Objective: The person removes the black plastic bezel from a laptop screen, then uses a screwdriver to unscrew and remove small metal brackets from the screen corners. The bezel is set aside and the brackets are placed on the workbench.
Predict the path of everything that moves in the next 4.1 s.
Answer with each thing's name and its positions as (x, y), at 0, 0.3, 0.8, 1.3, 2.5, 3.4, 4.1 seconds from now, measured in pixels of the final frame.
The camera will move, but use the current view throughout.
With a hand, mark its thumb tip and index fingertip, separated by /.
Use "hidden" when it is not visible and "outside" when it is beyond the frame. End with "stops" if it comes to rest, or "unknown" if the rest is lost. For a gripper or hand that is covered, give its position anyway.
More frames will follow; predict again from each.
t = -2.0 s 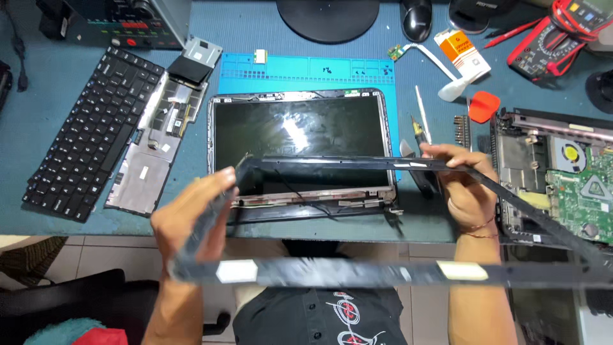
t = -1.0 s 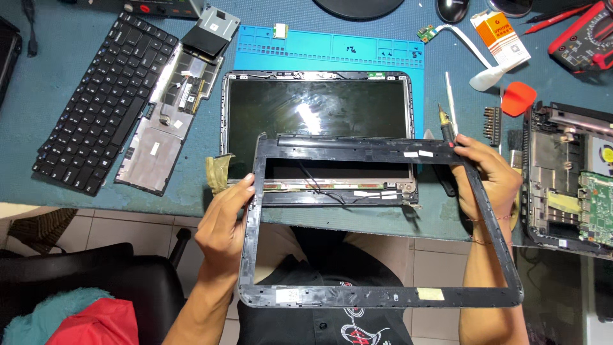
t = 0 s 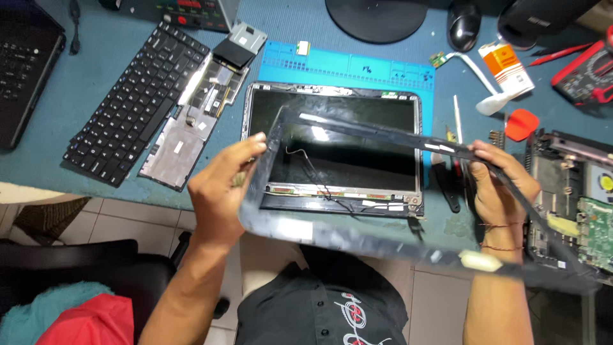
black plastic screen bezel: (375, 133) (376, 143) (324, 161) (325, 148) (337, 145) (145, 161) (161, 150)
left hand: (261, 160)/(264, 147) (248, 95)/(244, 87) (217, 96)/(207, 66) (229, 94)/(233, 85) (246, 95)/(239, 75) (49, 224)/(29, 214) (96, 209)/(84, 208)
right hand: (474, 158)/(477, 155) (482, 152)/(490, 145) (416, 170)/(419, 152) (402, 166)/(421, 173) (417, 164)/(438, 145) (228, 88)/(215, 67) (238, 92)/(225, 75)

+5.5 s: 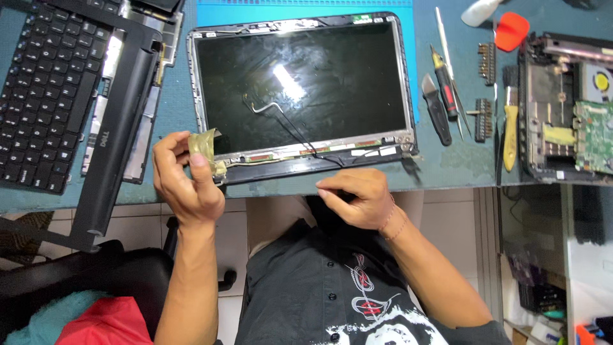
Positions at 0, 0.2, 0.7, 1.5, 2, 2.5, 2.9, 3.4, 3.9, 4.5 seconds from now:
thin black and white antenna wires: (292, 129) (292, 129) (292, 129) (292, 129) (292, 129) (292, 129) (292, 129) (292, 129) (292, 129) (365, 184)
left hand: (197, 155)/(188, 134) (203, 156)/(195, 138) (231, 161)/(213, 130) (202, 156)/(196, 137) (168, 141)/(176, 140) (188, 137)/(182, 132) (180, 134)/(176, 134) (185, 128)/(176, 134) (207, 123)/(181, 106) (371, 183)/(365, 168)
right hand: (321, 188)/(318, 188) (320, 185)/(318, 183) (332, 168)/(330, 163) (337, 169)/(326, 165) (323, 177)/(327, 171) (427, 100)/(427, 98) (415, 95)/(416, 94) (405, 106)/(405, 99) (410, 123)/(412, 110) (410, 181)/(409, 171)

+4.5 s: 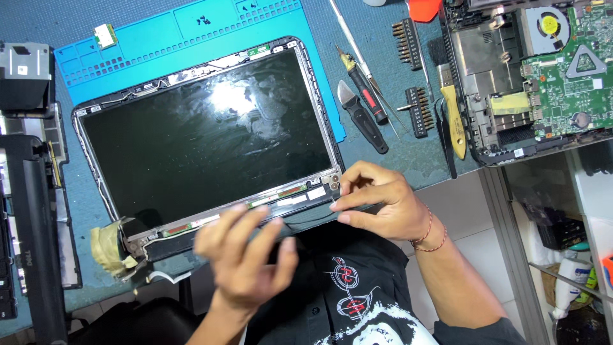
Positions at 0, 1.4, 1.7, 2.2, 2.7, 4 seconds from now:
thin black and white antenna wires: (302, 222) (224, 246) stops
left hand: (289, 240)/(280, 224) (326, 203)/(320, 211) (326, 202)/(321, 211) (327, 204)/(320, 212) (327, 210)/(321, 209) (328, 210)/(322, 210)
right hand: (340, 216)/(334, 208) (364, 179)/(339, 180) (359, 179)/(340, 185) (358, 179)/(337, 184) (359, 177)/(334, 177) (361, 175)/(339, 179)

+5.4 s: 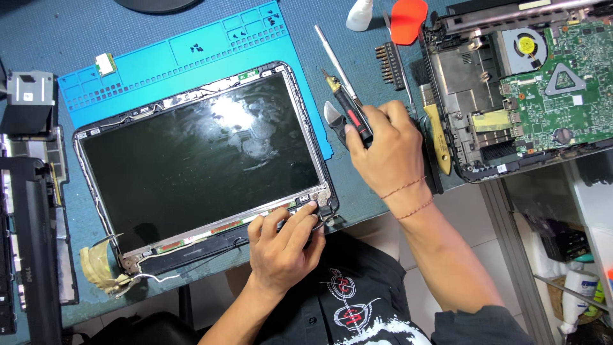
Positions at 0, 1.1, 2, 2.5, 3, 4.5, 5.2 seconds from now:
black and red screwdriver: (351, 111) (354, 84) (351, 162) (368, 166) (339, 188) (334, 196) hidden
left hand: (319, 222)/(313, 220) (318, 225)/(312, 223) (316, 226)/(311, 217) (315, 225)/(312, 218) (317, 221)/(312, 218) (322, 217)/(319, 207) (320, 217)/(320, 214)
right hand: (352, 127)/(361, 112) (362, 101)/(367, 96) (367, 137)/(366, 153) (371, 160)/(395, 141) (337, 191)/(340, 175) (327, 198)/(340, 190) (314, 212)/(330, 210)

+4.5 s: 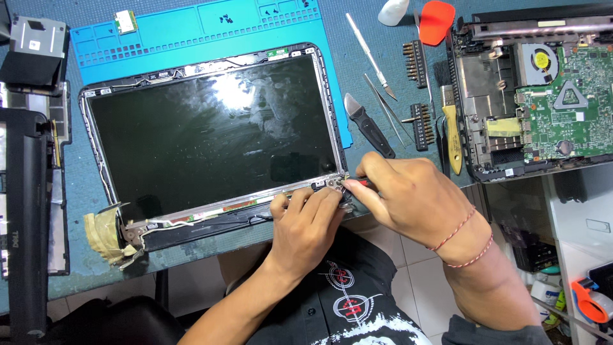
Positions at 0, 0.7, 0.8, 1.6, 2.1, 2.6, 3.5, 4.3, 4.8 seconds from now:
black and red screwdriver: (362, 182) hidden hidden hidden hidden hidden (354, 180) (394, 164) (395, 162)
left hand: (339, 205)/(339, 194) (337, 204)/(338, 201) (338, 205)/(338, 200) (339, 201)/(338, 202) (338, 201)/(339, 200) (338, 202)/(338, 201) (345, 209)/(328, 208) stops
right hand: (352, 184)/(364, 178) (339, 197)/(353, 197) (343, 190)/(354, 190) (343, 196)/(340, 182) (345, 183)/(354, 180) (342, 181)/(353, 174) (362, 186)/(349, 173) (398, 170)/(404, 152) (396, 166)/(401, 146)

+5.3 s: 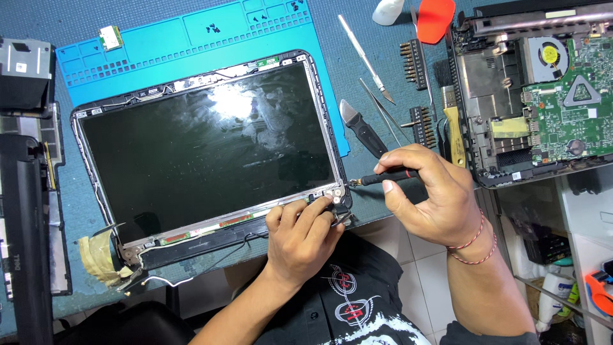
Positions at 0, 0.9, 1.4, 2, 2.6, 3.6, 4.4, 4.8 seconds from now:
black and red screwdriver: (385, 177) (376, 187) (364, 190) hidden hidden hidden (357, 201) (356, 193)
left hand: (341, 218)/(326, 221) (339, 219)/(326, 222) (342, 219)/(328, 221) (340, 220)/(333, 210) (335, 219)/(334, 206) (335, 221)/(338, 210) (335, 217)/(338, 209) (333, 217)/(334, 207)
right hand: (388, 179)/(387, 160) (378, 189)/(372, 170) (360, 191)/(349, 176) (350, 206)/(335, 201) (345, 193)/(346, 186) (354, 205)/(341, 200) (342, 210)/(335, 187) (345, 201)/(338, 179)

